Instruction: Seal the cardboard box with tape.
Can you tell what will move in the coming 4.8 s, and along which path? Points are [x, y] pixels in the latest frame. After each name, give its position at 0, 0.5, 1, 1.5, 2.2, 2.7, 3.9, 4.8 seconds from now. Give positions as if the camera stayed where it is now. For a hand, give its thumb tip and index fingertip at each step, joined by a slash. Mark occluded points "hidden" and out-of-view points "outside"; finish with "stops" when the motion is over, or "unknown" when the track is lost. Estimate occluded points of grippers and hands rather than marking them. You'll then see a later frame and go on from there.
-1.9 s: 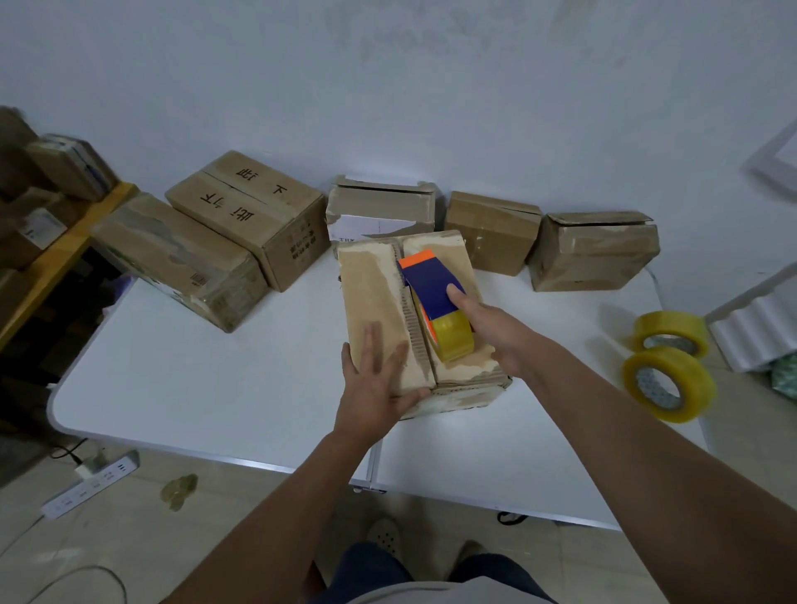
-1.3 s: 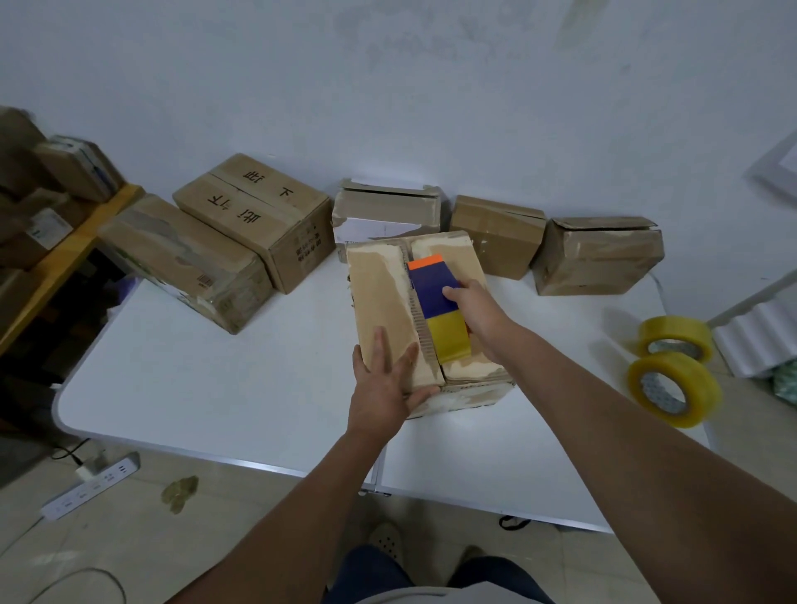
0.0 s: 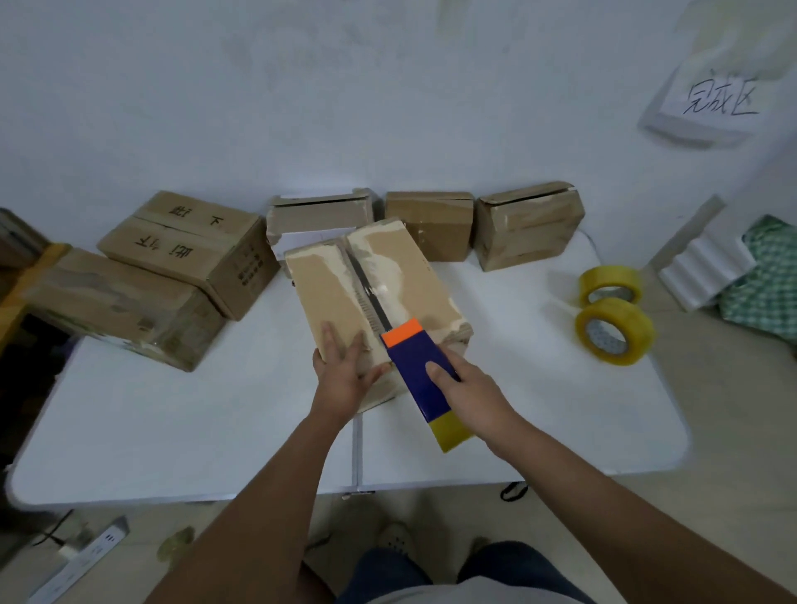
blue and orange tape dispenser: [426, 380] [458, 440] [456, 441] [460, 431] [448, 432] [444, 412] [452, 421] [452, 421]
left hand: [383, 364]/[360, 332] [384, 361]/[359, 331] [385, 358]/[361, 330] [385, 359]/[362, 330] [388, 361]/[360, 328] [389, 364]/[360, 328] [313, 273]/[288, 271] [360, 279]/[312, 261]
right hand: [429, 357]/[430, 341] [473, 424]/[464, 400] [469, 430]/[463, 403] [480, 427]/[474, 393] [466, 434]/[458, 405] [454, 411]/[457, 404] [384, 255]/[409, 239] [379, 278]/[405, 237]

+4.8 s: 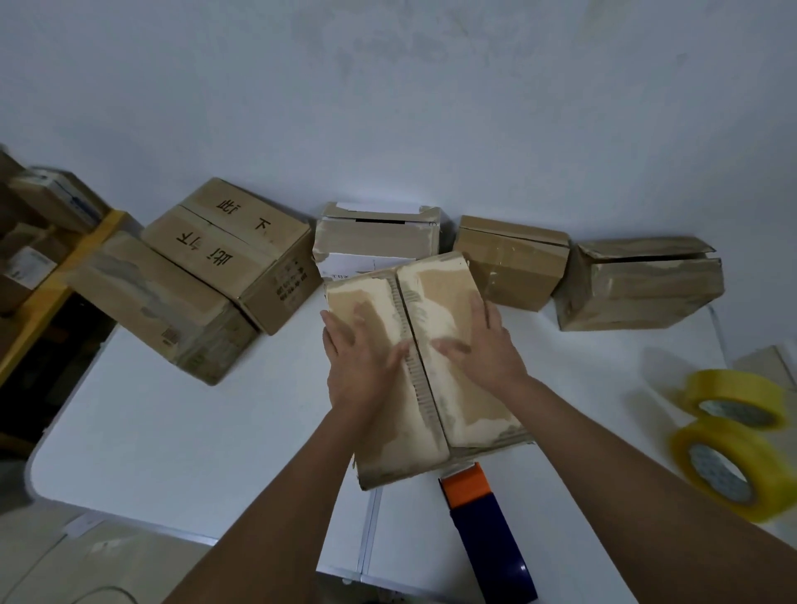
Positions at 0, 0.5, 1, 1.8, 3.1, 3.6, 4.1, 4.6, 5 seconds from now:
blue and orange tape dispenser: [488, 536] [488, 536] [488, 536] [481, 534] [499, 529] [547, 541] [561, 457] [540, 370] [521, 350]
left hand: [408, 338]/[355, 302] [447, 456]/[407, 386] [460, 472]/[442, 409] [467, 463]/[453, 407] [450, 450]/[457, 404] [444, 471]/[449, 414] [416, 494]/[423, 485] [356, 358]/[350, 330] [344, 342]/[333, 327]
right hand: [432, 341]/[474, 291] [488, 365]/[511, 355] [518, 365]/[512, 359] [486, 527]/[491, 549] [486, 483]/[504, 500] [558, 503]/[567, 521] [580, 446]/[596, 447] [548, 361]/[570, 357] [531, 333]/[520, 350]

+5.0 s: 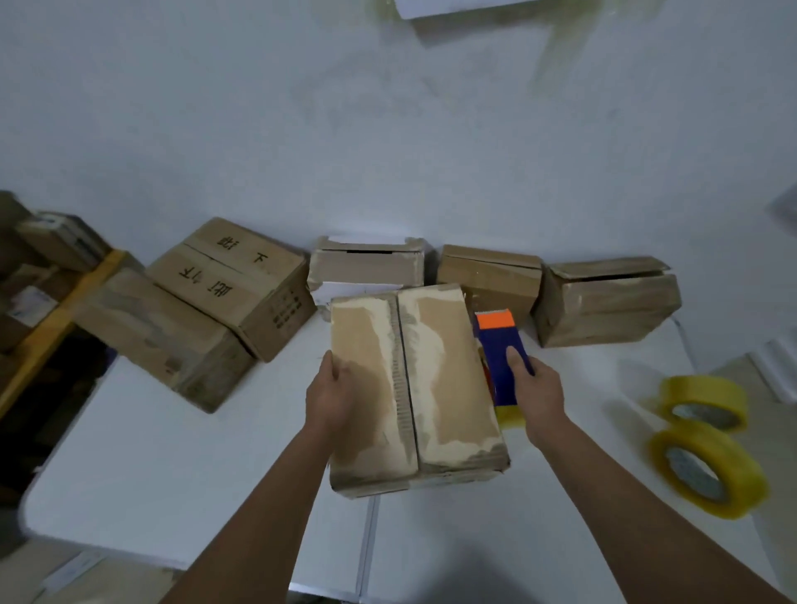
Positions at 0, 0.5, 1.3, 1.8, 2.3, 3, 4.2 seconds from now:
blue and orange tape dispenser: [503, 364] [502, 363] [503, 364] [519, 401] [494, 489] [551, 502] [594, 512]
left hand: [339, 362]/[328, 349] [405, 366]/[338, 348] [408, 379]/[357, 337] [362, 426]/[333, 399] [402, 396]/[419, 415] [430, 449]/[443, 468] [303, 481]/[291, 505]
right hand: [510, 347]/[501, 363] [508, 347]/[499, 358] [507, 345]/[503, 355] [532, 377]/[528, 379] [486, 432]/[484, 438] [524, 458]/[512, 445] [556, 462]/[552, 463]

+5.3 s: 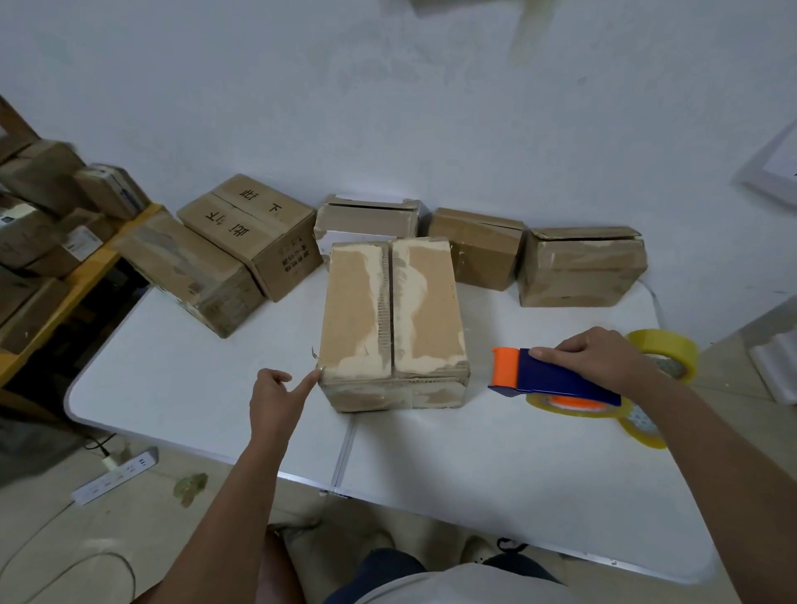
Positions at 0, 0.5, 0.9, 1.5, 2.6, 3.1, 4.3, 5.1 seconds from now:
blue and orange tape dispenser: [557, 380] [555, 375] [547, 375] [542, 383] [545, 389] [561, 390] [530, 372] [524, 398]
left hand: [318, 369]/[288, 379] [317, 374]/[290, 384] [316, 374]/[289, 385] [314, 372]/[272, 375] [472, 363]/[483, 337] [474, 364]/[484, 338] [470, 352]/[480, 326] [464, 347]/[478, 329]
right hand: [535, 345]/[546, 362] [535, 345]/[541, 356] [529, 346]/[536, 352] [523, 352]/[531, 363] [538, 359]/[538, 361] [561, 366]/[557, 358] [513, 366]/[523, 342] [497, 377]/[498, 385]

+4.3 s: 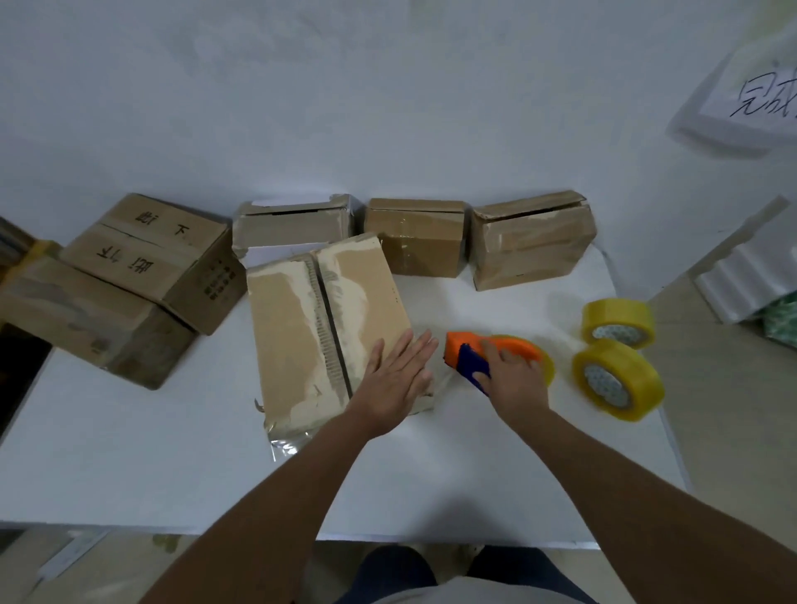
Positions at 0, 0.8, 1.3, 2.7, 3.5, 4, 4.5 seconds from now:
blue and orange tape dispenser: [496, 361] [493, 394] stops
left hand: [427, 368]/[434, 335] [419, 363]/[432, 338] [391, 405]/[419, 363] [419, 397]/[417, 355] [245, 438]/[266, 437] [270, 441]/[279, 444] [239, 455]/[245, 451]
right hand: [477, 367]/[483, 338] [460, 388]/[462, 396] [458, 376]/[464, 391] [431, 381]/[429, 358] [291, 436]/[285, 390] stops

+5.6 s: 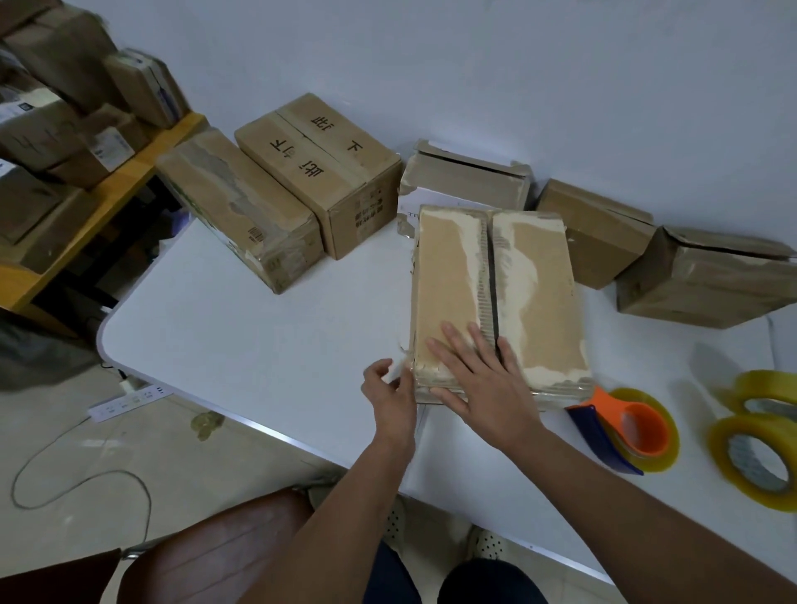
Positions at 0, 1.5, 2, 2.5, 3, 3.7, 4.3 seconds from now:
worn cardboard box with torn pale patches: [496, 305] [451, 333] [454, 335] [441, 358] [443, 361] [478, 319] [482, 302]
left hand: [406, 365]/[396, 361] [417, 282]/[376, 277] [388, 295]/[352, 271] [373, 294]/[358, 269] [381, 360]/[350, 332] [441, 344]/[398, 308] [493, 395]/[460, 329]
right hand: [436, 387]/[437, 339] [492, 401]/[490, 396] [591, 331]/[600, 324] [563, 376]/[546, 384] [551, 320]/[547, 343] [504, 372]/[539, 334] [505, 398]/[563, 324]

